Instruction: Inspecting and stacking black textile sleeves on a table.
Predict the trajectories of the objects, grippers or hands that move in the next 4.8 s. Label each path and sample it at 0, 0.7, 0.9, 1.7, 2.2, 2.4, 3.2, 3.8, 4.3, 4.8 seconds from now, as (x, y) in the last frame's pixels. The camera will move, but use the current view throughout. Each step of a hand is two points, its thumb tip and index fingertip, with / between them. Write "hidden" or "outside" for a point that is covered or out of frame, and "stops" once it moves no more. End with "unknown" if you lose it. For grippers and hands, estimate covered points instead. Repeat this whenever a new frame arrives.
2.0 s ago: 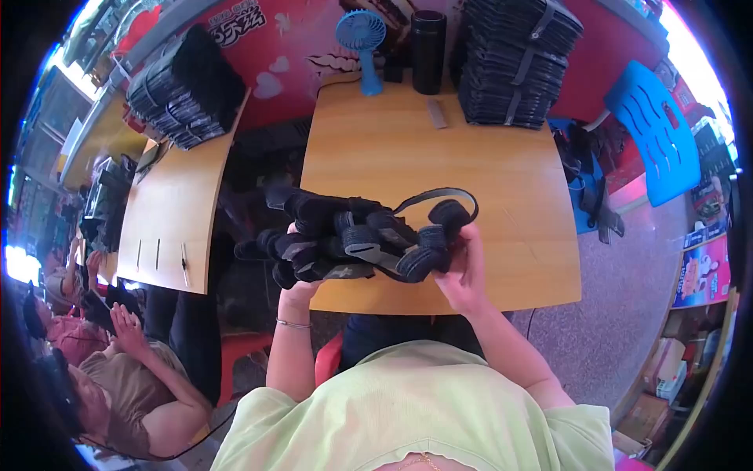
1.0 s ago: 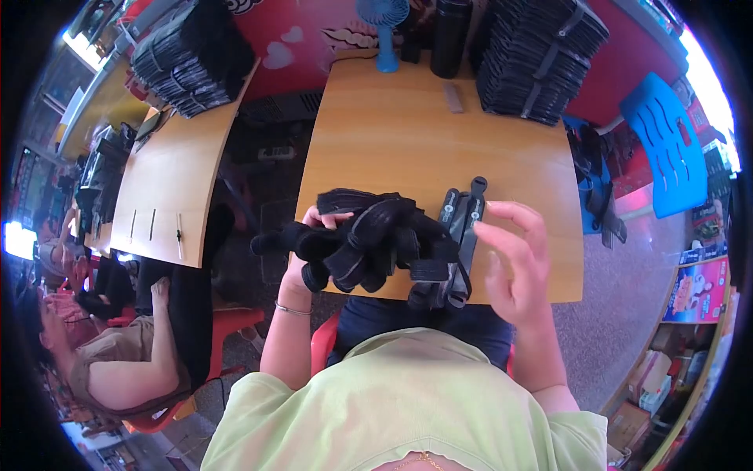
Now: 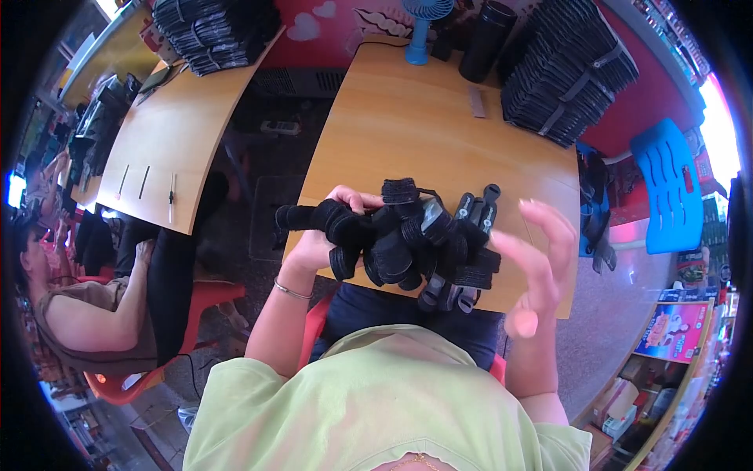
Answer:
large bundle of black sleeves: (382, 238) (383, 231) (387, 228) (404, 220) (410, 229) (407, 234) (410, 241) (413, 243) (411, 242) (409, 238)
left hand: (371, 256)/(358, 203) (376, 252)/(362, 198) (375, 253)/(364, 196) (389, 251)/(381, 193) (391, 261)/(388, 197) (387, 268)/(385, 203) (390, 275)/(389, 212) (394, 273)/(398, 213) stops
right hand: (521, 345)/(492, 241) (454, 351)/(462, 250) (431, 337)/(452, 251) (407, 339)/(415, 269) (412, 315)/(430, 269) (412, 319)/(427, 275) (413, 314)/(432, 290) (416, 308)/(437, 249) (415, 304)/(438, 245) (412, 301)/(429, 250)

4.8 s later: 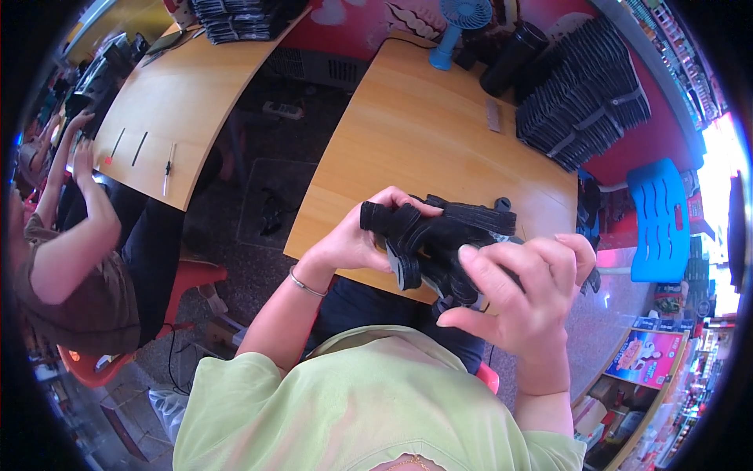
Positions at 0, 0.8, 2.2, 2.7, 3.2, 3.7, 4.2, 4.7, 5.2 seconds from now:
large bundle of black sleeves: (433, 241) (420, 239) (404, 168) (368, 172) (363, 200) (368, 189) (368, 198) stops
small bunch of black sleeves: hidden hidden (490, 253) (508, 251) (431, 233) (432, 228) (476, 253) (501, 276) (501, 276)
black tie strap: hidden hidden (495, 208) (473, 183) (457, 197) (444, 209) (433, 219) (440, 218) (447, 218)
left hand: (417, 272)/(422, 209) (418, 271)/(420, 210) (387, 206)/(378, 161) (333, 169)/(340, 147) (362, 178)/(333, 132) (404, 252)/(413, 217) (375, 267)/(397, 244) (378, 274)/(401, 248) (382, 269)/(398, 250)
right hand: (449, 306)/(473, 257) (412, 311)/(438, 226) (480, 256)/(497, 233) (525, 202)/(503, 192) (469, 212)/(483, 197) (419, 255)/(450, 210) (504, 269)/(498, 248) (445, 235)/(450, 216) (458, 214)/(452, 218)

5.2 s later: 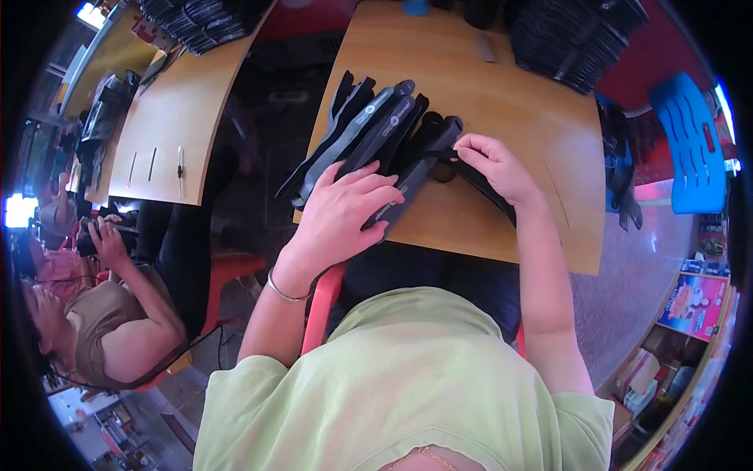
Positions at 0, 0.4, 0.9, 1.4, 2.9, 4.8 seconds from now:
large bundle of black sleeves: (365, 147) (365, 142) (360, 152) (352, 153) stops
small bunch of black sleeves: (482, 186) (480, 180) (497, 196) (519, 232) (486, 167) (473, 185)
black tie strap: (445, 153) (430, 156) (448, 174) (464, 192) hidden hidden
left hand: (386, 220)/(398, 196) (412, 203)/(416, 173) (449, 179)/(442, 172) (437, 172)/(433, 169) (499, 158)/(487, 118) (472, 154)/(472, 108)
right hand: (460, 149)/(457, 155) (490, 223)/(509, 166) (518, 223)/(516, 179) (554, 248)/(539, 212) (545, 164)/(517, 151) (525, 227)/(531, 169)

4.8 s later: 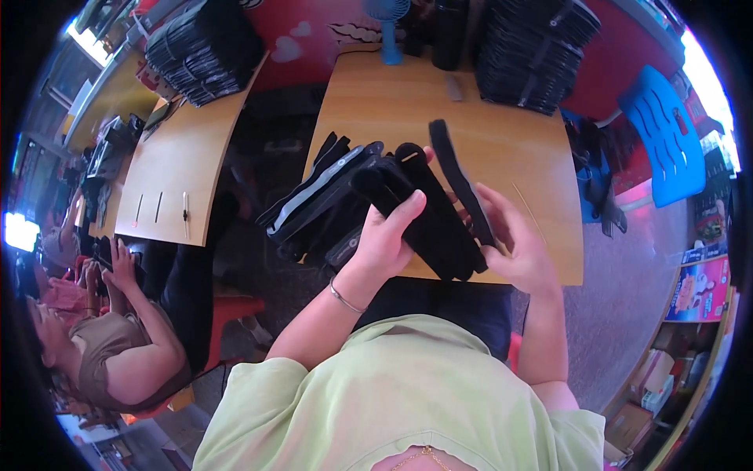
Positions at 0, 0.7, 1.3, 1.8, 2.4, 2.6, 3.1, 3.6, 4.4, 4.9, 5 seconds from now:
small bunch of black sleeves: (429, 212) (446, 195) (357, 122) (463, 197) (476, 185) (586, 183) (472, 175) (447, 139) (388, 85) (378, 100) (378, 100)
left hand: (422, 186)/(425, 148) (456, 200)/(444, 187) (252, 122)/(277, 108) (474, 281)/(493, 289) (424, 149)/(421, 134) (282, 125)/(288, 103) (451, 239)/(445, 232) (426, 231)/(427, 215) (331, 204)/(302, 156) (337, 215)/(312, 164) (331, 196)/(314, 159)
right hand: (485, 244)/(484, 192) (462, 186)/(460, 179) (628, 185)/(615, 175) (470, 167)/(453, 166) (490, 157)/(492, 148) (621, 153)/(611, 144) (505, 132)/(464, 135) (455, 116)/(436, 114) (370, 103)/(368, 73) (414, 115)/(410, 101) (431, 120)/(427, 107)

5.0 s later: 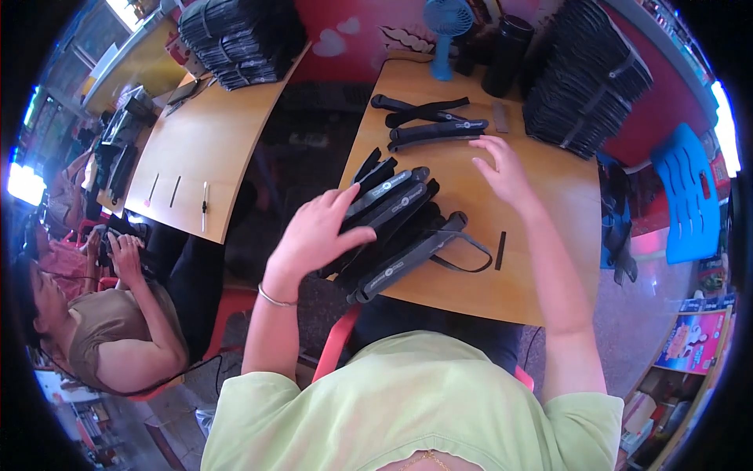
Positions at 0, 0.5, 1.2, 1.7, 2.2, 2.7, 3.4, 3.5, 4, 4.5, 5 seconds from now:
large bundle of black sleeves: (391, 230) (391, 230) (391, 230) (391, 230) (391, 230) (391, 230) (391, 230) (391, 230) (404, 230) (398, 227) (378, 208)
small bunch of black sleeves: (431, 122) (428, 127) (428, 134) (429, 141) (443, 106) (425, 95) (441, 116) stops
thin stack of black sleeves: hidden hidden hidden hidden hidden hidden (436, 239) (436, 239) (458, 245) (481, 247) (532, 305)
left hand: (372, 224)/(356, 180) (380, 103)/(384, 84) (392, 116)/(395, 107) (373, 92)/(376, 84) (375, 85)/(379, 77) (396, 119)/(377, 98) (407, 238)/(386, 171) (411, 244)/(389, 176) (408, 256)/(395, 181) (432, 270)/(416, 185) (383, 252)/(380, 171)
right hand: (479, 154)/(477, 139) (455, 103)/(442, 88) (446, 155)/(441, 114) (446, 145)/(434, 131) (457, 124)/(458, 84) (434, 112)/(431, 73) (447, 258)/(459, 233) (433, 252)/(458, 220) (459, 253)/(462, 222) (483, 250)/(478, 231) (568, 295)/(542, 280)

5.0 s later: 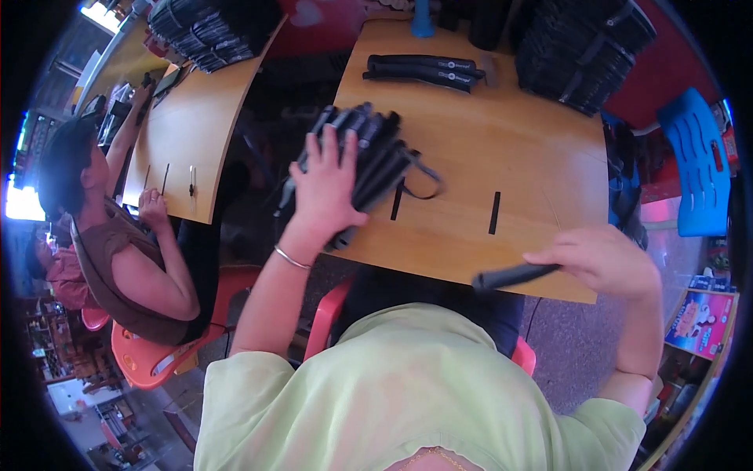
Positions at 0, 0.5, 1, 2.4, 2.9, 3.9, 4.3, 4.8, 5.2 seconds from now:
large bundle of black sleeves: (351, 171) (364, 199) (361, 198) (369, 211) (368, 213) (361, 214) (347, 210) stops
thin stack of black sleeves: (524, 274) (417, 65) stops
bunch of black sleeves with logos: hidden hidden hidden hidden hidden (481, 245) (532, 288) (522, 319) (516, 298)
black tie strap: (426, 180) (426, 180) (426, 180) (426, 180) (426, 180) (490, 209) (464, 224) (572, 310) (554, 281)
left hand: (365, 217)/(354, 133) (377, 239)/(359, 159) (380, 238)/(361, 162) (372, 231)/(337, 162) (379, 219)/(341, 158) (376, 222)/(360, 158) (367, 210)/(339, 145) (515, 278)/(544, 257) (515, 212)/(512, 206)
right hand: (566, 263)/(537, 245) (450, 88)/(431, 68) (437, 76)/(420, 57) (372, 237)/(432, 175) (380, 236)/(426, 177) (485, 251)/(483, 213) (549, 301)/(527, 259) (572, 353)/(505, 313) (567, 353)/(492, 322)

